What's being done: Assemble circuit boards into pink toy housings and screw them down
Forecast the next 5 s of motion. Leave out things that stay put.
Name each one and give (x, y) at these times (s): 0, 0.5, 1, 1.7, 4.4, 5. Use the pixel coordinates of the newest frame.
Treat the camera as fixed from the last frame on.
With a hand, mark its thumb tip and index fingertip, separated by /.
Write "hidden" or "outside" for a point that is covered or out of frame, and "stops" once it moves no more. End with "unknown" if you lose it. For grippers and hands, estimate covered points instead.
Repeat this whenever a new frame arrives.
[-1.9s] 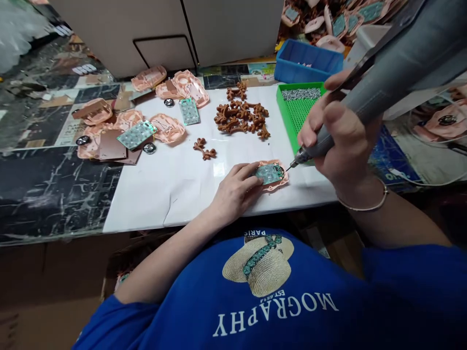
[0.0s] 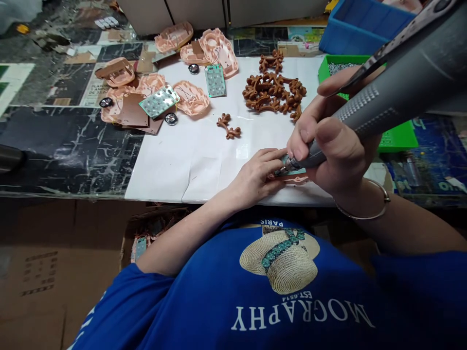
grey electric screwdriver: (387, 99) (385, 99) (416, 88) hidden hidden hidden
pink toy housing with fitted circuit board: (292, 169) (293, 169) (296, 167) (299, 167) (299, 169) (265, 167)
left hand: (285, 180)/(292, 174) (286, 180)/(291, 175) (286, 184)/(292, 169) (288, 181)/(288, 177) (300, 184)/(293, 156) (273, 178)/(263, 159)
right hand: (310, 126)/(326, 92) (304, 128)/(321, 94) (345, 106)/(362, 66) unknown

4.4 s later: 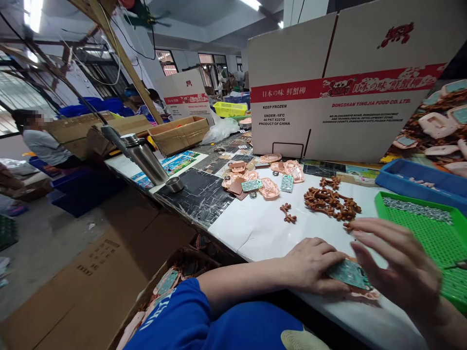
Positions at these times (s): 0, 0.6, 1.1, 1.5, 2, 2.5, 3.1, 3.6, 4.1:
pink toy housing with fitted circuit board: (353, 278) (314, 257) (314, 257) (314, 258) (313, 257) (314, 257) (314, 256) (316, 253) (319, 258)
left hand: (354, 299)/(347, 261) (321, 272)/(313, 249) (321, 273)/(316, 247) (321, 271)/(316, 246) (321, 272)/(317, 246) (321, 272)/(318, 245) (320, 271)/(319, 244) (320, 266)/(321, 244) (317, 263)/(317, 241)
right hand: (348, 249)/(344, 236) (314, 251)/(302, 238) (313, 251)/(302, 238) (313, 251)/(303, 239) (313, 252)/(302, 239) (312, 251)/(302, 238) (314, 250)/(304, 238) (312, 249)/(305, 238) (313, 243)/(306, 237)

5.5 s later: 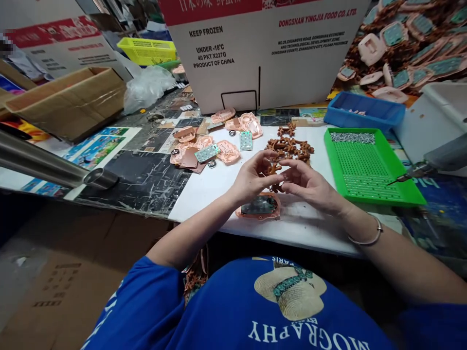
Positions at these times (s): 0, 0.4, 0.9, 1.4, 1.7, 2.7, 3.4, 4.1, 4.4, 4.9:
pink toy housing with fitted circuit board: (259, 206) (259, 206) (259, 206) (259, 206) (268, 205) stops
brown plastic antler piece: (274, 177) (279, 182) (278, 178) (283, 177) (284, 193) (282, 198) (285, 205) stops
left hand: (287, 178)/(277, 158) (284, 179)/(276, 166) (282, 180)/(275, 171) (271, 195)/(270, 181) (273, 213)/(271, 196) stops
right hand: (281, 186)/(278, 165) (281, 188)/(276, 168) (281, 186)/(276, 185) (282, 185)/(283, 186) (284, 204)/(287, 205) (280, 206)/(289, 211) (278, 190)/(279, 193) (276, 191)/(280, 193) (276, 191)/(279, 195) (282, 199)/(284, 194)

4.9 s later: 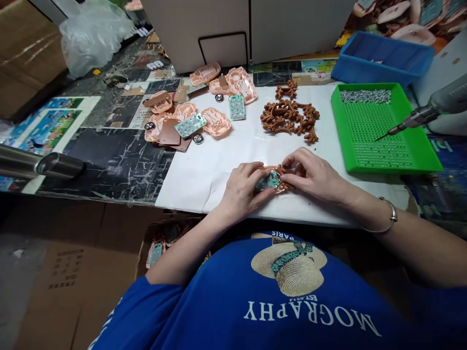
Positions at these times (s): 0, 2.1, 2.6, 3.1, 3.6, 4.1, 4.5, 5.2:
pink toy housing shell: (216, 122) (216, 122) (216, 122) (262, 166) (280, 198) (272, 181) (282, 186) (286, 192)
green circuit board with brown back: (190, 125) (190, 125) (197, 125) (234, 147) (248, 150) (267, 153) (275, 157) (275, 157)
small round black speaker: (198, 138) (198, 138) (198, 138) (216, 150) (230, 167) (301, 146) (314, 190) (297, 191)
left hand: (276, 190)/(272, 172) (127, 216)/(114, 215) (202, 142)/(205, 130) (265, 185)/(260, 186) (279, 209)/(277, 204) (281, 201)/(276, 200) (278, 202)/(281, 194) (282, 206)/(276, 204)
right hand: (283, 174)/(286, 168) (287, 172)/(288, 169) (284, 173)/(285, 171) (289, 165)/(287, 166) (234, 168)/(230, 169) (301, 148)/(296, 150) (315, 197)/(310, 187) (305, 189)/(300, 190)

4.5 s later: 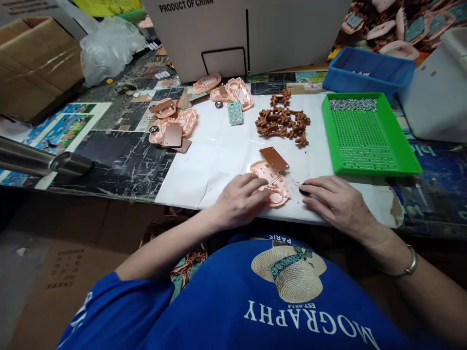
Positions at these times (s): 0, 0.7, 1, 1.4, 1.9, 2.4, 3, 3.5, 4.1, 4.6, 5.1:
pink toy housing shell: (271, 186) (275, 191) (273, 190) (275, 192) (278, 191) (282, 191) (273, 182) (276, 188) (277, 185) stops
green circuit board with brown back: (274, 159) (274, 159) (274, 159) (274, 159) (274, 159) (265, 157) (282, 164) (283, 165) (301, 162) (302, 164) (298, 172)
small round black speaker: (304, 191) (286, 191) (283, 192) (283, 193) (285, 191) (287, 191) (278, 181) stops
left hand: (268, 201)/(271, 194) (272, 204)/(267, 203) (272, 205)/(267, 203) (271, 204)/(267, 203) (282, 207)/(283, 192) (289, 207)/(287, 190) (271, 179)/(273, 172) (269, 184)/(275, 167) (279, 190)/(278, 183) (281, 187)/(275, 185) (276, 191)/(272, 192)
right hand: (303, 196)/(299, 188) (293, 188)/(288, 190) (287, 190)/(286, 194) (286, 192)/(282, 196) (293, 162)/(286, 160) (269, 159)/(270, 137) (288, 167)/(294, 144) (288, 166)/(293, 166) (305, 159)/(310, 164) (306, 161)/(310, 165) (302, 171)/(303, 171)

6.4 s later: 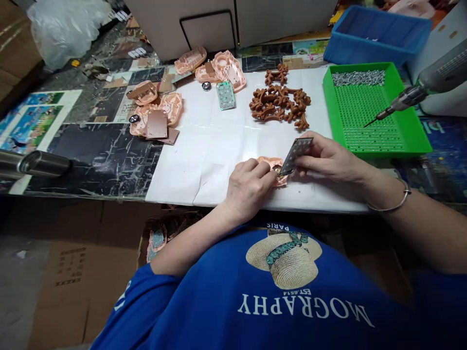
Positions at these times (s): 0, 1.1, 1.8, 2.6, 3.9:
green circuit board with brown back: (296, 156) (280, 153) (271, 156) stops
left hand: (277, 177)/(272, 177) (272, 187)/(277, 177) stops
right hand: (292, 164)/(297, 154) (280, 153)/(279, 150) (274, 156)/(262, 151) stops

